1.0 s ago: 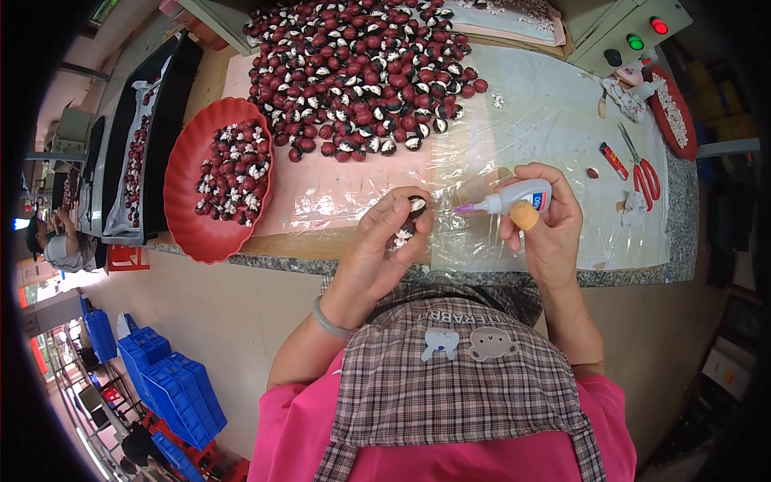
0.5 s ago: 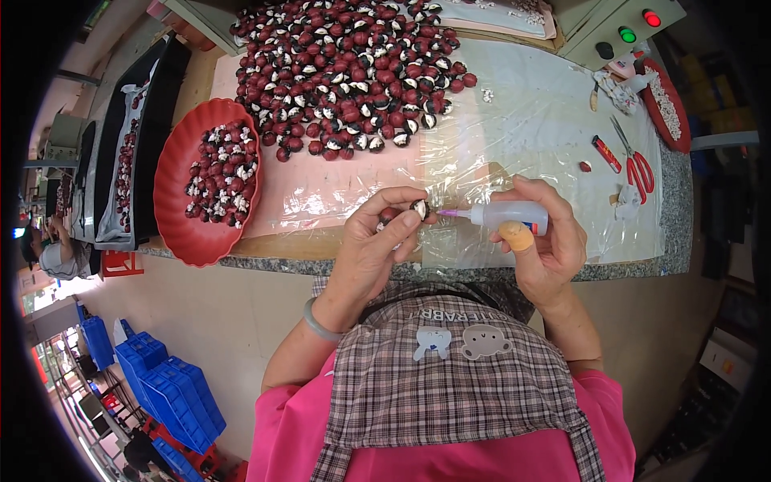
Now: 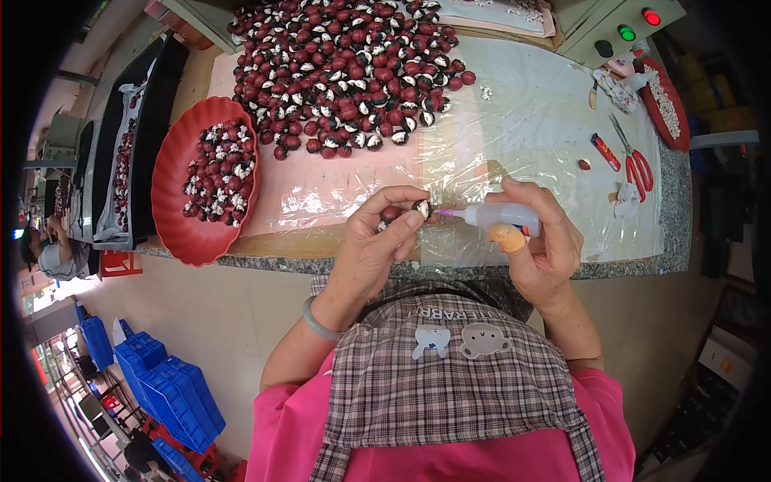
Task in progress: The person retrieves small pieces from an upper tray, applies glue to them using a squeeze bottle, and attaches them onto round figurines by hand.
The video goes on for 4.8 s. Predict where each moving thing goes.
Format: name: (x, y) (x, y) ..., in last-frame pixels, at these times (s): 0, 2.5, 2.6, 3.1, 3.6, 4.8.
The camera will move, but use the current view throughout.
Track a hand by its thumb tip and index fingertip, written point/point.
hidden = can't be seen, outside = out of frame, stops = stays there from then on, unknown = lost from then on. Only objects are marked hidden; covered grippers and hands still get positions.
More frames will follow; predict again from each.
glue squeeze bottle: (504, 218) (490, 206) (488, 209) (473, 219) (511, 204) (517, 193)
round red and black figurine: (389, 216) (394, 231) (394, 232) hidden hidden hidden
left hand: (418, 214)/(425, 194) (427, 224)/(431, 198) (428, 226)/(430, 200) (421, 231)/(427, 207) (226, 167)/(218, 146) (425, 171)/(428, 151)
right hand: (490, 225)/(508, 181) (452, 212)/(453, 207) (449, 216)/(453, 212) (436, 222)/(443, 220) (477, 209)/(472, 190) (511, 201)/(512, 177)

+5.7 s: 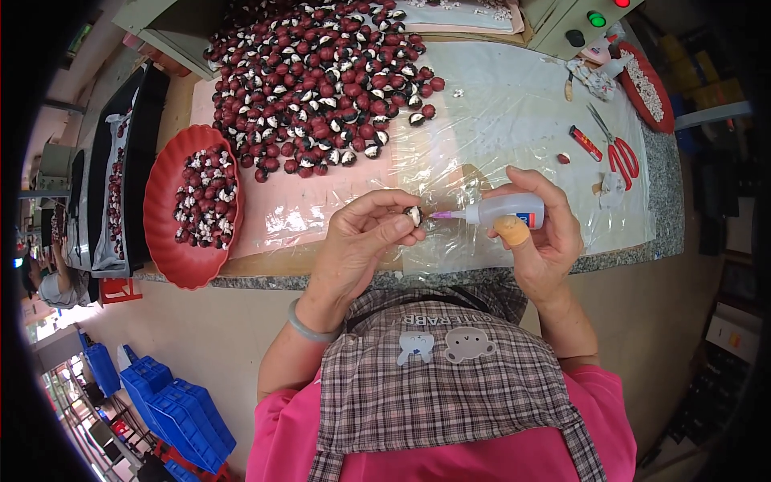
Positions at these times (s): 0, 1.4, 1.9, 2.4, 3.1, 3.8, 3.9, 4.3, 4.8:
glue squeeze bottle: (506, 211) (501, 119) (473, 91) (482, 114) (452, 200) (477, 157) (498, 131) (507, 132) (495, 132)
round red and black figurine: (412, 216) (402, 213) (394, 207) (391, 205) (398, 213) hidden hidden hidden hidden
small white piece: (458, 93) (458, 93) hidden hidden (404, 211) hidden hidden hidden hidden
left hand: (405, 220)/(413, 197) (391, 219)/(402, 195) (386, 216)/(396, 190) (384, 213)/(388, 187) (397, 223)/(398, 199) (223, 196)/(217, 168) (283, 166)/(282, 134) (433, 98)/(436, 82) (376, 94)/(375, 79)
right hand: (500, 217)/(512, 168) (489, 123)/(488, 109) (465, 101)/(467, 90) (454, 130)/(455, 123) (415, 212)/(418, 209) (445, 162)/(441, 146) (466, 135)/(464, 125) (480, 131)/(478, 122) (471, 133)/(470, 126)

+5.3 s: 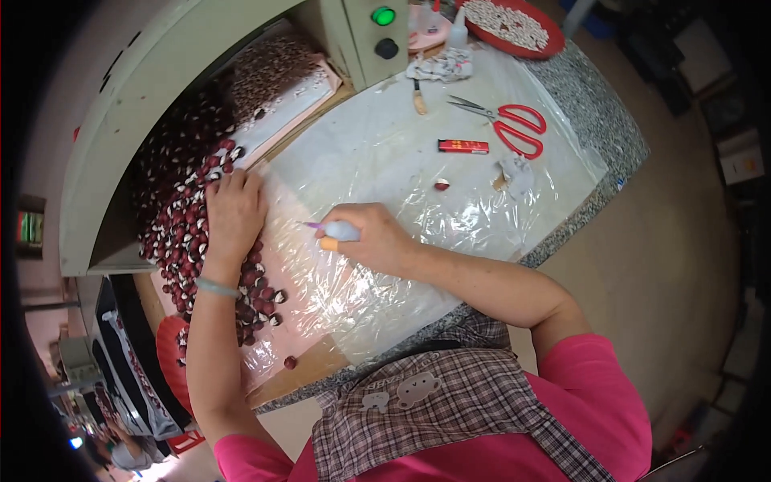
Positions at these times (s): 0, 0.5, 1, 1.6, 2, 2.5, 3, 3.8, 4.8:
glue squeeze bottle: (341, 230) (352, 254) (350, 262) (349, 272) (349, 279) (349, 288) (349, 294) stops
left hand: (257, 189)/(253, 182) (254, 157)/(249, 149) (252, 133)/(245, 127) (235, 119)/(232, 109) (222, 131)/(219, 121) (228, 128)/(229, 115) (217, 165)/(223, 153) (302, 80)/(257, 74) (296, 62)/(290, 58)
right hand: (326, 243)/(326, 234) (330, 265)/(332, 250) (330, 273)/(327, 259) (332, 284)/(326, 272) unknown

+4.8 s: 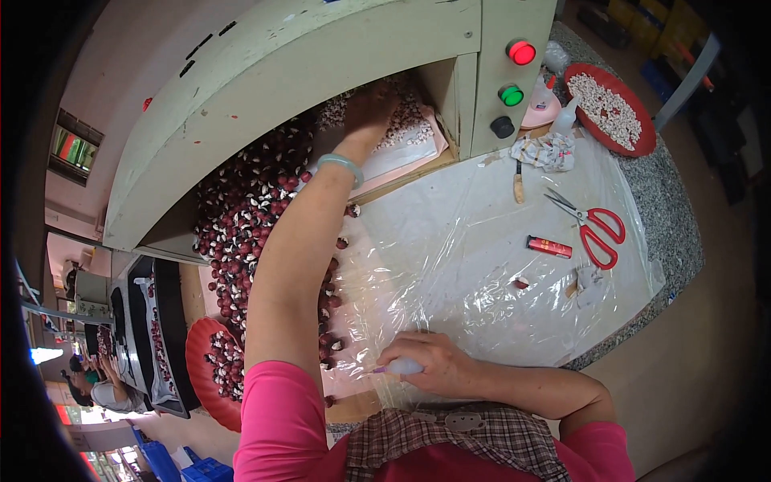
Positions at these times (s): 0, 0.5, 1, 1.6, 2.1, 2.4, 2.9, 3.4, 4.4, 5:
glue squeeze bottle: (404, 366) (492, 259) (474, 261) (471, 255) (466, 283) (437, 329) (460, 341) (457, 359) (432, 392) (426, 416)
round red and black figurine: hidden hidden hidden hidden hidden hidden (336, 347) (334, 418) (366, 402) (373, 397)
handful of small white pieces: hidden (381, 220) (430, 302) stops
left hand: (391, 100)/(385, 93) (378, 192)/(387, 189) (440, 315)/(437, 298) (431, 311)/(435, 295) (401, 296)/(406, 265) (305, 303)/(340, 274) (334, 352)/(337, 341) (332, 423)/(341, 413) (364, 410)/(365, 387) (368, 403)/(371, 384)
right hand: (395, 373)/(385, 360) (453, 263)/(452, 253) (443, 264)/(441, 255) (443, 258)/(440, 249) (436, 286)/(432, 275) (414, 334)/(408, 323) (437, 349)/(430, 338) (448, 368)/(440, 352) (422, 402)/(425, 369) (418, 418)/(418, 387)

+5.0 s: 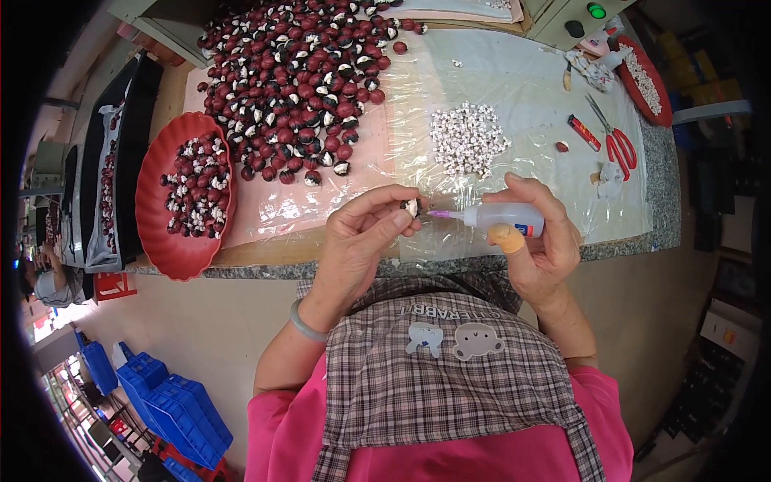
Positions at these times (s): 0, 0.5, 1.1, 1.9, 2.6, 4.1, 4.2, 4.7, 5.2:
glue squeeze bottle: (506, 219) (500, 221) (506, 221) (503, 183) (497, 212) (493, 220) (494, 220) (520, 195) (511, 205)
round red and black figurine: (341, 167) (341, 167) (341, 167) (341, 167) (341, 167) (340, 169) (341, 167) (395, 192) (417, 208)
left hand: (404, 215)/(412, 191) (408, 217)/(415, 195) (404, 216)/(412, 193) (400, 215)/(406, 196) (418, 225)/(425, 200) (335, 179)/(332, 163) (340, 177)/(336, 159) (385, 204)/(396, 177) (409, 216)/(419, 190)
right hand: (491, 224)/(509, 174) (481, 228)/(502, 179) (488, 228)/(511, 186) (497, 182)/(495, 166) (464, 224)/(454, 209) (457, 222)/(454, 203) (457, 223)/(455, 205) (516, 199)/(515, 177) (491, 217)/(511, 168)

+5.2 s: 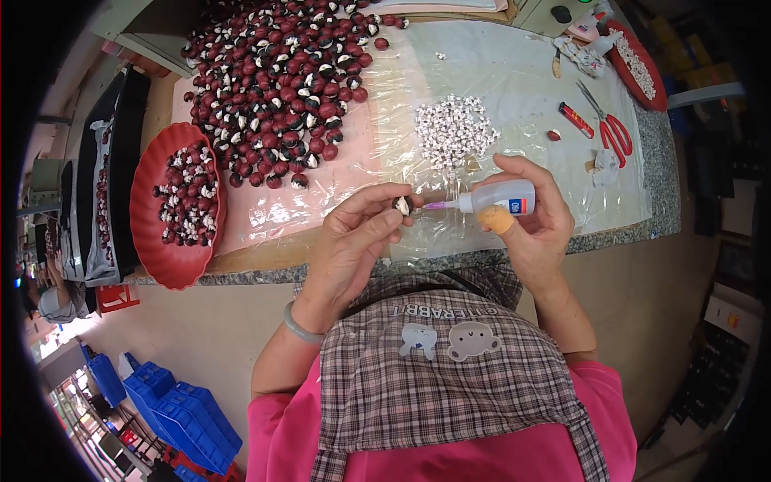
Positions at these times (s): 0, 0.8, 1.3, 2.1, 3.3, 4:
glue squeeze bottle: (500, 199) (493, 214) (516, 202) (471, 182) (473, 213) (468, 228)
round red and black figurine: (402, 206) (409, 213) (404, 213) (381, 209) (414, 220) (414, 227)
left hand: (395, 215)/(405, 188) (402, 219)/(412, 197) (397, 218)/(405, 195) (375, 219)/(386, 190) (411, 231)/(424, 207) (413, 237)/(422, 210)
right hand: (479, 212)/(498, 160) (475, 226)/(494, 174) (508, 207)/(518, 177) (466, 188)/(454, 171) (434, 220)/(438, 216) (430, 232)/(433, 225)

